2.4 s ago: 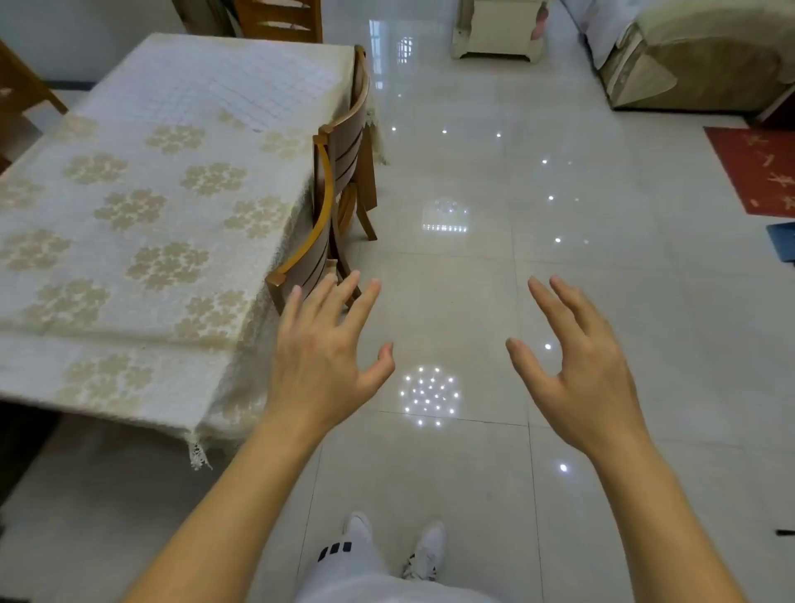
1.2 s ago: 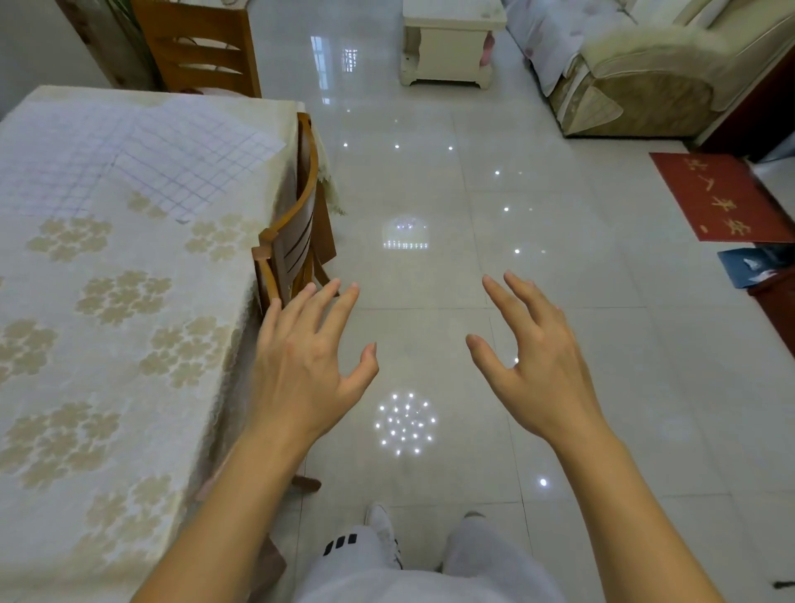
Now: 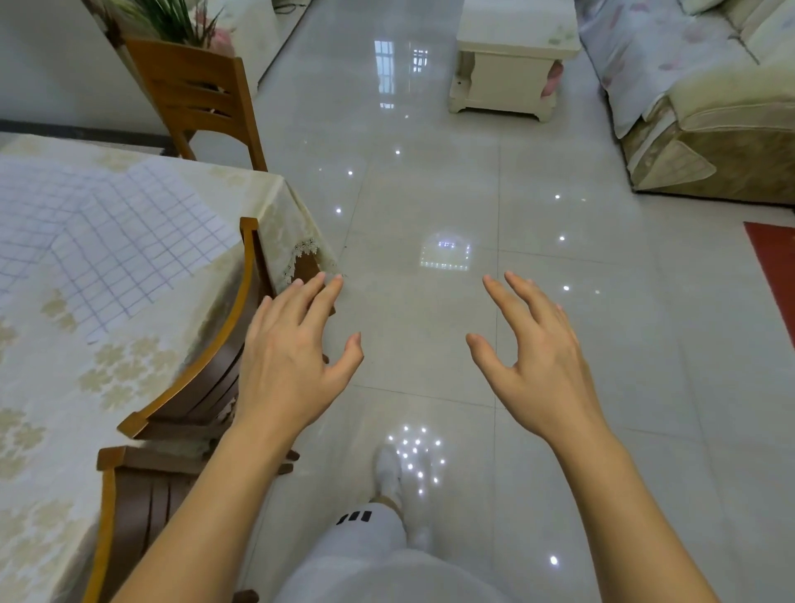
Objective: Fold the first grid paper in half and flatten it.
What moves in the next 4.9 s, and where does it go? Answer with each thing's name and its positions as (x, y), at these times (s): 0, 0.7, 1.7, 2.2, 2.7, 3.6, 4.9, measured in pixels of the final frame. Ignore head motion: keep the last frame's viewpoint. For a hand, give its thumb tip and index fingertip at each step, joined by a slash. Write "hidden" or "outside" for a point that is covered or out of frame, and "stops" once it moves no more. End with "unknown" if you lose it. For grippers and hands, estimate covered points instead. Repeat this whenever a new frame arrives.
left hand: (353, 335)/(333, 279) (340, 157)/(325, 125) (332, 83)/(304, 70) (289, 118)/(254, 115) (202, 141)/(168, 145) (148, 160)/(120, 178) (214, 213)/(192, 233)
right hand: (478, 337)/(489, 280) (417, 139)/(423, 111) (369, 56)/(358, 37) (305, 88)/(283, 71) (214, 102)/(186, 89) (134, 116)/(105, 121) (202, 206)/(184, 223)

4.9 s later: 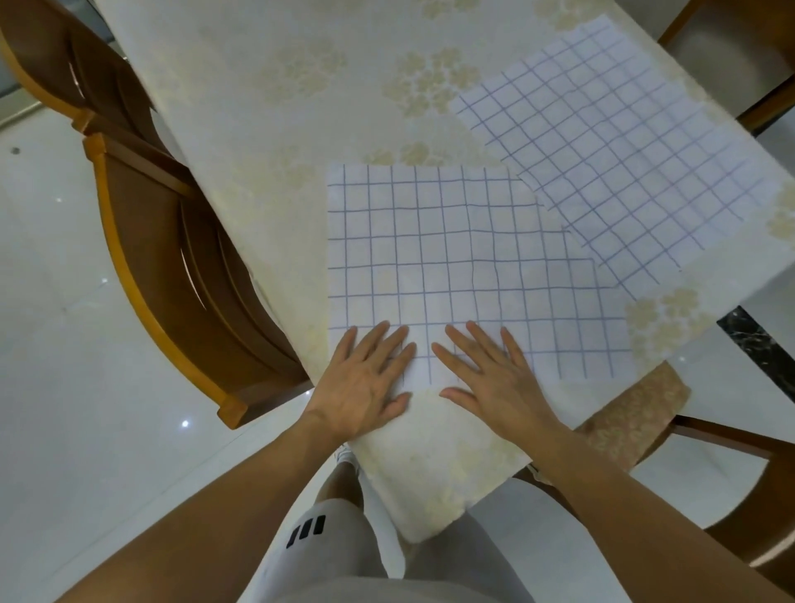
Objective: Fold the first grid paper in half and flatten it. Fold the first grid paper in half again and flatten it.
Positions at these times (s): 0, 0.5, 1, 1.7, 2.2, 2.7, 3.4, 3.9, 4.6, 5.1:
white grid paper: (470, 274) (469, 269) (453, 298) (442, 358) (450, 320) (458, 312) (447, 310) (447, 308) (441, 310) (440, 312)
left hand: (409, 394)/(410, 345) (410, 375)/(416, 330) (365, 413)/(386, 377) (337, 480)/(357, 431) (367, 340)/(382, 298) (371, 243)/(370, 219) (379, 302)/(371, 266) (394, 319)/(383, 277) (384, 347)/(364, 307) (372, 335)/(347, 296)
right hand: (446, 387)/(444, 346) (441, 377)/(443, 339) (503, 399)/(484, 363) (553, 487)/(528, 441) (558, 342)/(540, 312) (534, 242)/(525, 224) (518, 311)/(531, 280) (510, 312)/(528, 272) (522, 327)/(546, 284) (516, 318)/(532, 280)

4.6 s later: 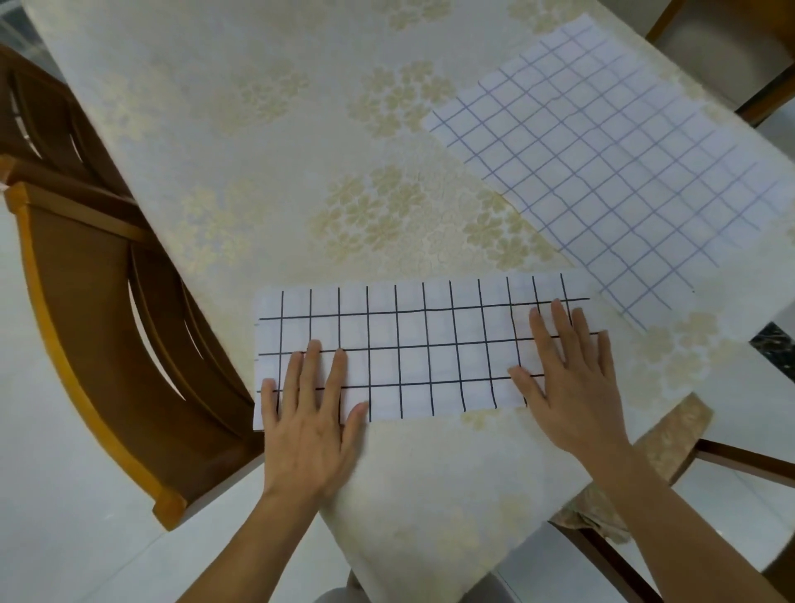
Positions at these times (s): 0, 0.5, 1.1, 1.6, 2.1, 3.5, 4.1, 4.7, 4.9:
white grid paper: (426, 348) (422, 350) (427, 353) (407, 359) (397, 353) (337, 357) (392, 359) (411, 360) (415, 357)
left hand: (358, 403)/(336, 355) (345, 388)/(315, 344) (338, 376)/(307, 340) (301, 368)/(261, 337) (258, 368)/(220, 370) (187, 384)/(170, 356) (336, 415)/(318, 362) (504, 418)/(473, 397) (505, 413)/(478, 397)
right hand: (516, 369)/(541, 317) (508, 359)/(525, 313) (345, 349)/(324, 306) (297, 321)/(264, 310) (285, 338)/(248, 342) (199, 305)/(192, 315) (374, 303)/(324, 312) (497, 332)/(452, 346) (511, 336)/(468, 345)

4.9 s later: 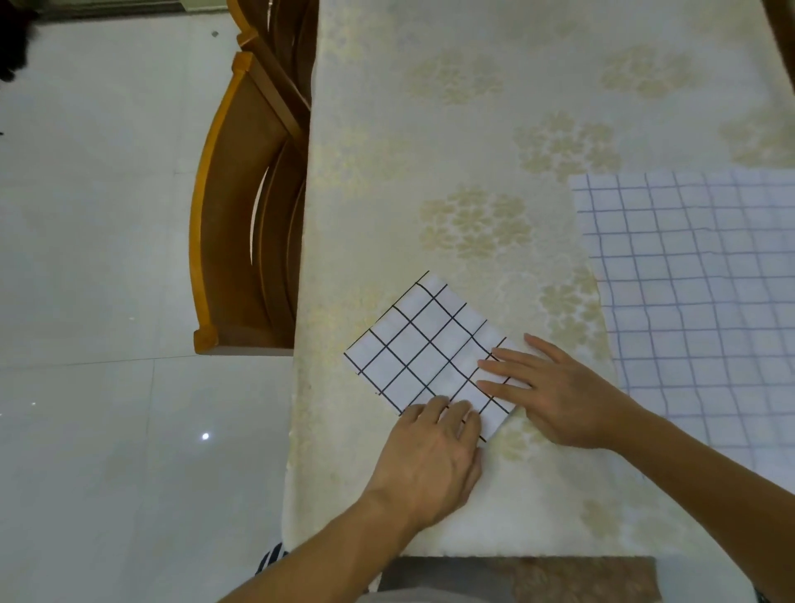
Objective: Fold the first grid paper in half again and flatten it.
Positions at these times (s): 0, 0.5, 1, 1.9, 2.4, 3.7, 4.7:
white grid paper: (435, 361) (440, 378) (435, 373) (435, 365) (436, 367) (432, 360) (553, 163)
left hand: (475, 452)/(463, 426) (419, 348)/(394, 301) (414, 352)/(386, 306) (474, 427)/(449, 369) (460, 412)/(440, 358) (365, 320)/(367, 288) (497, 171)/(528, 129)
right hand: (523, 399)/(483, 381) (411, 322)/(409, 282) (411, 325)/(417, 276) (474, 380)/(493, 330) (472, 379)/(491, 326) (394, 302)/(382, 297) (594, 203)/(586, 157)

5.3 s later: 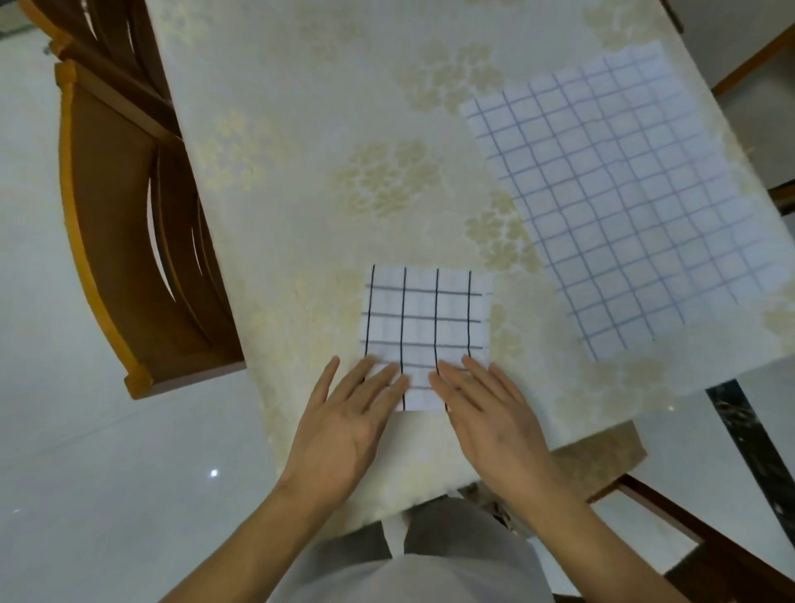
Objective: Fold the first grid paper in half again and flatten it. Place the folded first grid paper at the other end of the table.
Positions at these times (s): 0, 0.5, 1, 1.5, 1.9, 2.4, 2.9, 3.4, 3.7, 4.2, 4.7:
white grid paper: (422, 338) (417, 384) (417, 383) (411, 384) (412, 386) (412, 386) (415, 389) (413, 385) (414, 389) (411, 367) (383, 383)
left hand: (376, 416)/(399, 377) (374, 391)/(389, 369) (399, 383)/(392, 340) (406, 398)/(382, 347) (395, 401)/(367, 352) (381, 402)/(348, 358) (332, 392)/(326, 391) (349, 392)/(342, 396) (354, 394)/(353, 401) (347, 376)/(359, 376) (268, 365)/(297, 384)
right hand: (458, 404)/(440, 376) (455, 375)/(450, 370) (440, 360)/(436, 330) (420, 388)/(436, 335) (434, 383)/(451, 334) (444, 384)/(468, 330) (483, 371)/(489, 364) (465, 364)/(478, 372) (464, 366)/(472, 387) (468, 344)/(465, 328) (470, 322)/(483, 365)

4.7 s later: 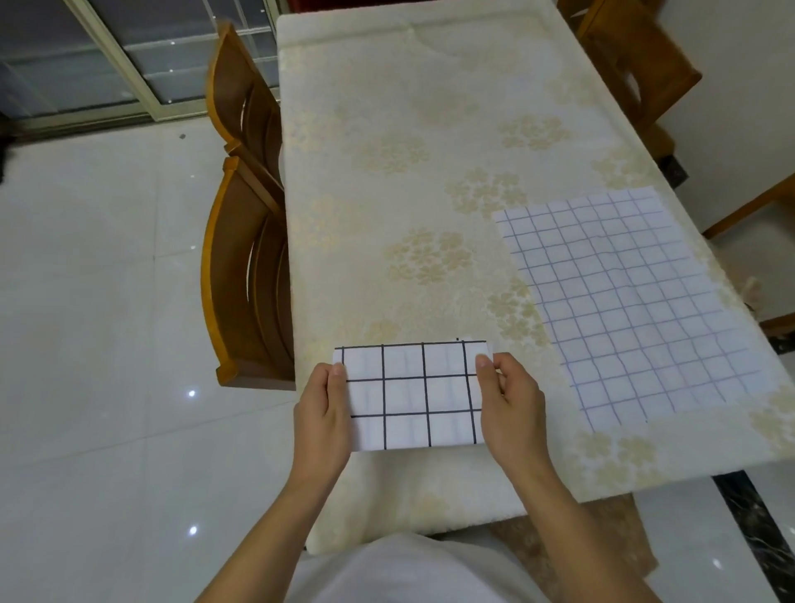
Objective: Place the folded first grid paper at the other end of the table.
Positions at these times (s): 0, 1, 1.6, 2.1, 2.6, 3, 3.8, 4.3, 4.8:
white grid paper: (414, 395) (149, 553) outside outside outside outside outside (65, 26) outside
left hand: (336, 366)/(350, 387) outside outside outside outside outside outside (25, 11)/(22, 21) outside
right hand: (483, 360)/(490, 395) (203, 458)/(219, 483) outside outside outside (44, 206)/(42, 226) (47, 75)/(37, 86) (114, 17)/(107, 28) outside

